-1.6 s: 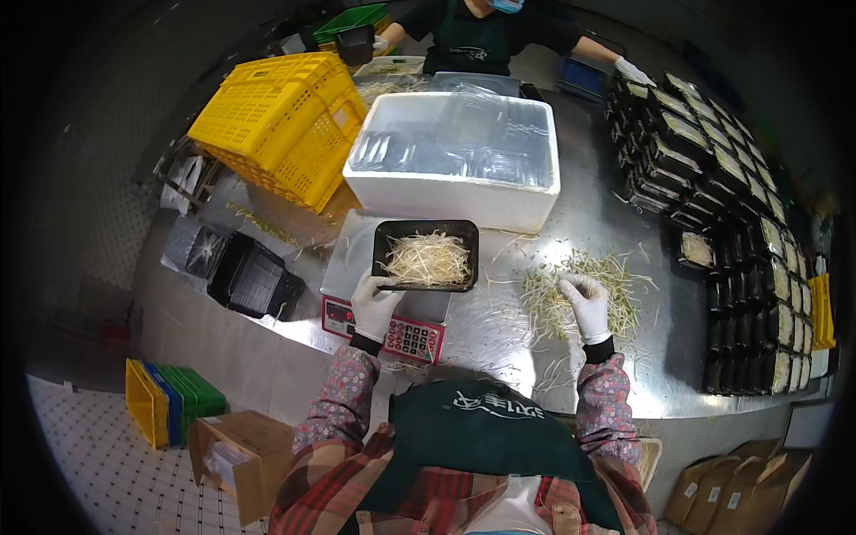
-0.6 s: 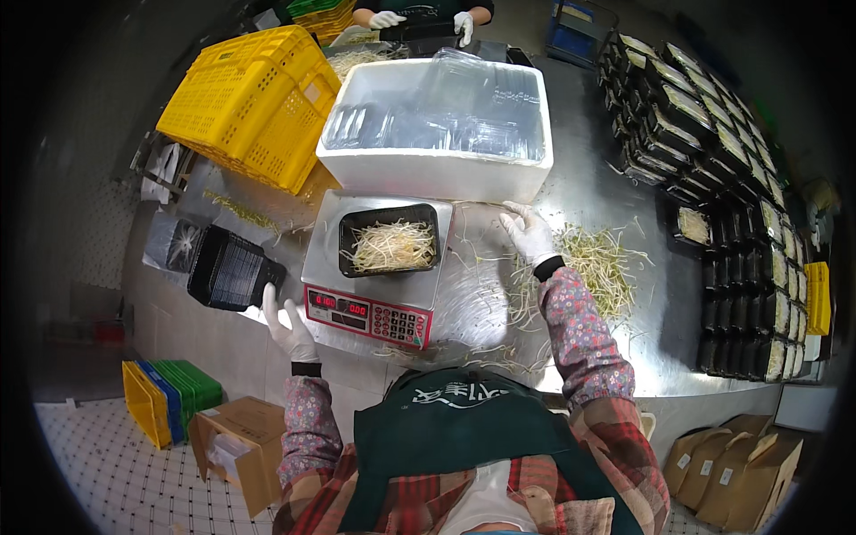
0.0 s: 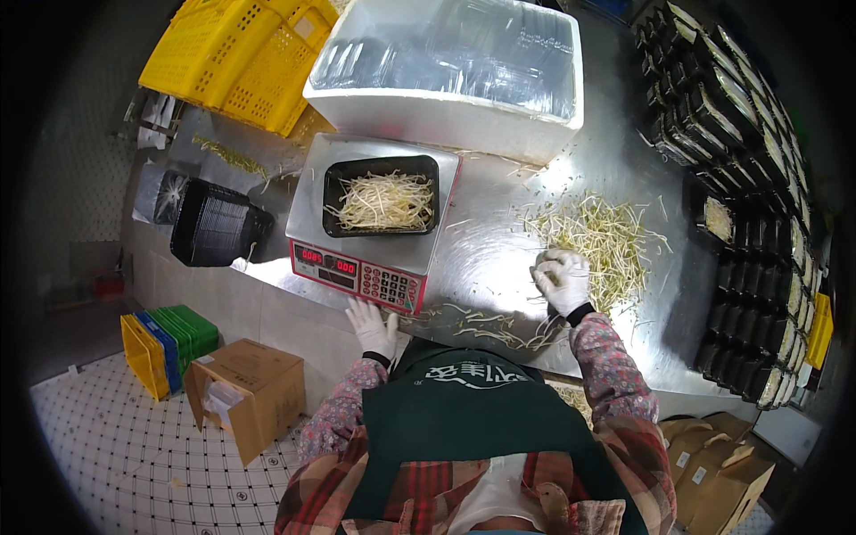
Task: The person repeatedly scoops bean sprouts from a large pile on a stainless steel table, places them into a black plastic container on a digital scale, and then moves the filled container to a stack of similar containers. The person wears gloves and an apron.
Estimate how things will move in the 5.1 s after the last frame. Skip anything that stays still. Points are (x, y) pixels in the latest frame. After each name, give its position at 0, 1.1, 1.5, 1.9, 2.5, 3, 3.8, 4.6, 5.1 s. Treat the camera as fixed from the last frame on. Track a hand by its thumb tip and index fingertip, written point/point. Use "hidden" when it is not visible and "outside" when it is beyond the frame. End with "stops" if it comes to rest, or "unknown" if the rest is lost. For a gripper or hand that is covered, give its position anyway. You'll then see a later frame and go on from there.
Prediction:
loose pile of bean sprouts: (598, 249) (598, 249) (606, 249) (591, 260) (581, 264) (579, 280) (587, 264) stops
left hand: (395, 316)/(369, 295) (531, 260)/(527, 225) (554, 248)/(551, 214) (551, 222)/(543, 191) (517, 209)/(499, 181) (519, 204)/(502, 177) (537, 318)/(558, 273) (535, 303)/(551, 283) (526, 309)/(549, 261)
right hand: (532, 275)/(538, 269) (657, 315)/(670, 317) (616, 282)/(635, 261) (603, 226)/(614, 199) (609, 145)/(616, 129) (565, 210)/(556, 190) (568, 330)/(605, 293) (581, 321)/(588, 309) (567, 288)/(593, 259)

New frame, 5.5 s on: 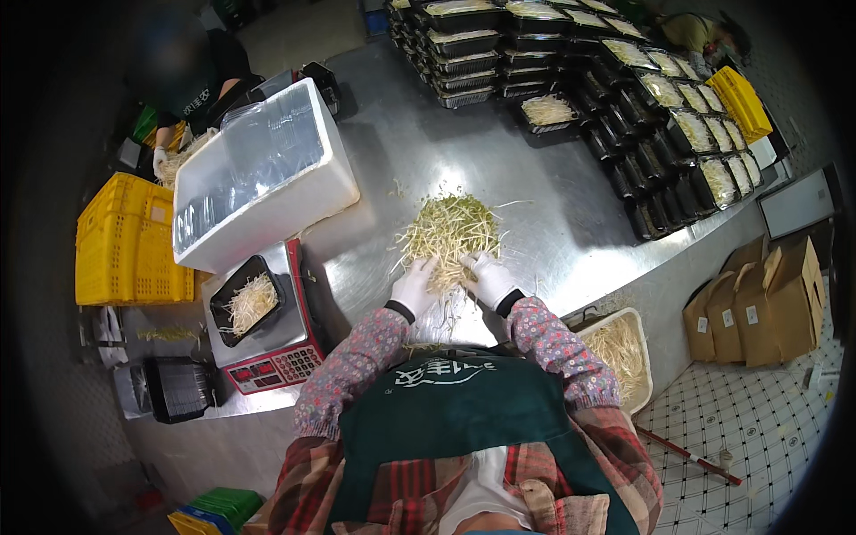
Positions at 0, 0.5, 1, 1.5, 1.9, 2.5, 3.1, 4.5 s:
loose pile of bean sprouts: (451, 233) (444, 245) (444, 245) (444, 245) (444, 245) (449, 241) (438, 257) (438, 257)
handful of bean sprouts: (449, 272) (450, 295) (366, 242) (356, 246) (356, 246) (356, 246) (356, 246) (389, 239)
left hand: (437, 295)/(433, 258) (423, 319)/(422, 294) (352, 273)/(335, 251) (389, 317)/(383, 300) (396, 286)/(404, 280) (415, 244)/(417, 224) (366, 261)/(321, 247) (389, 270)/(362, 216)
right hand: (465, 282)/(463, 253) (481, 303)/(482, 284) (398, 247)/(389, 215) (461, 273)/(461, 270) (380, 213)/(376, 190) (448, 273)/(441, 262) (480, 201)/(484, 181) (410, 226)/(403, 218)

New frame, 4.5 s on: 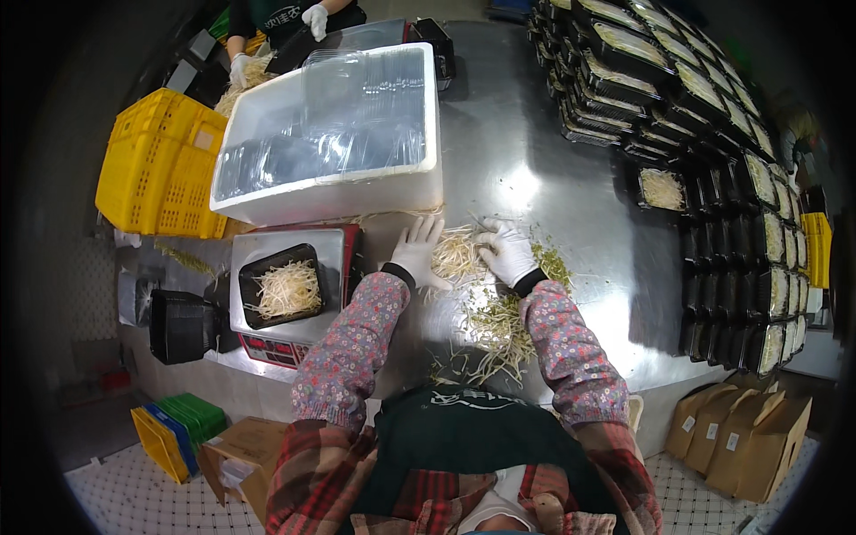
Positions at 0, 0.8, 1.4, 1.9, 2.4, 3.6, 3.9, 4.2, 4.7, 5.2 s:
loose pile of bean sprouts: (506, 314) (506, 314) (506, 314) (506, 314) (506, 314) (506, 314) (506, 314) (506, 314) (506, 314) (538, 309)
handful of bean sprouts: (456, 254) (456, 254) (452, 250) (435, 267) (448, 255) (426, 224) (279, 265) hidden hidden hidden
left hand: (445, 289)/(437, 220) (431, 286)/(406, 220) (425, 264)/(425, 256) (421, 295)/(403, 245) (414, 276)/(415, 269) (224, 357)/(216, 345) (238, 320)/(236, 301) (258, 298)/(241, 276) (258, 295)/(248, 274) (353, 373)/(348, 321)
right hand: (484, 253)/(480, 241) (541, 316)/(538, 295) (478, 247)/(477, 241) (464, 283)/(468, 221) (476, 246)/(476, 243) (415, 242)/(414, 224) (291, 268)/(282, 247) (302, 261)/(296, 230) (353, 239)/(348, 215) (465, 300)/(481, 275)

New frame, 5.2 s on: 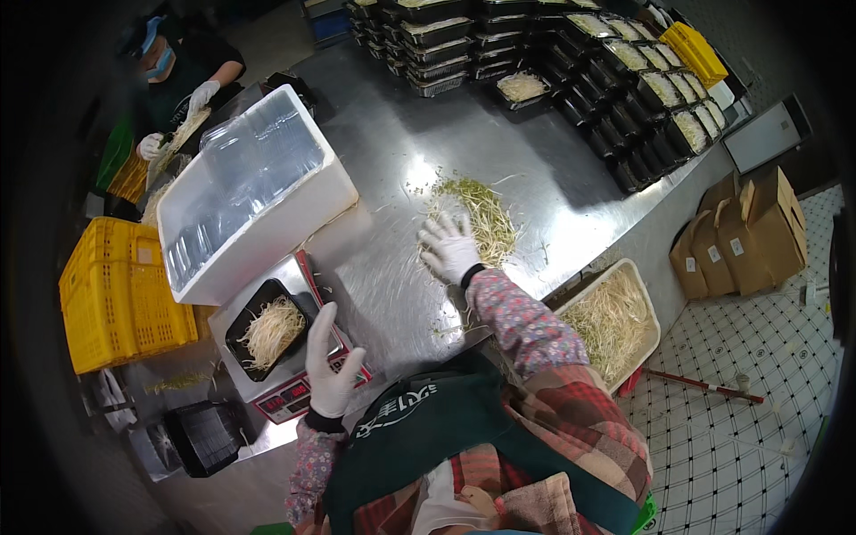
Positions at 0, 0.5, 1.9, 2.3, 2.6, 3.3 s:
left hand: (361, 353)/(331, 309) (448, 304)/(420, 249) (387, 279)/(386, 277) (449, 310)/(443, 303) (470, 304)/(459, 286) (364, 276)/(334, 262)
right hand: (420, 260)/(419, 234) (492, 277)/(520, 234) (503, 274)/(500, 260) (498, 280)/(501, 274) (489, 294)/(489, 278) (444, 235)/(435, 209)

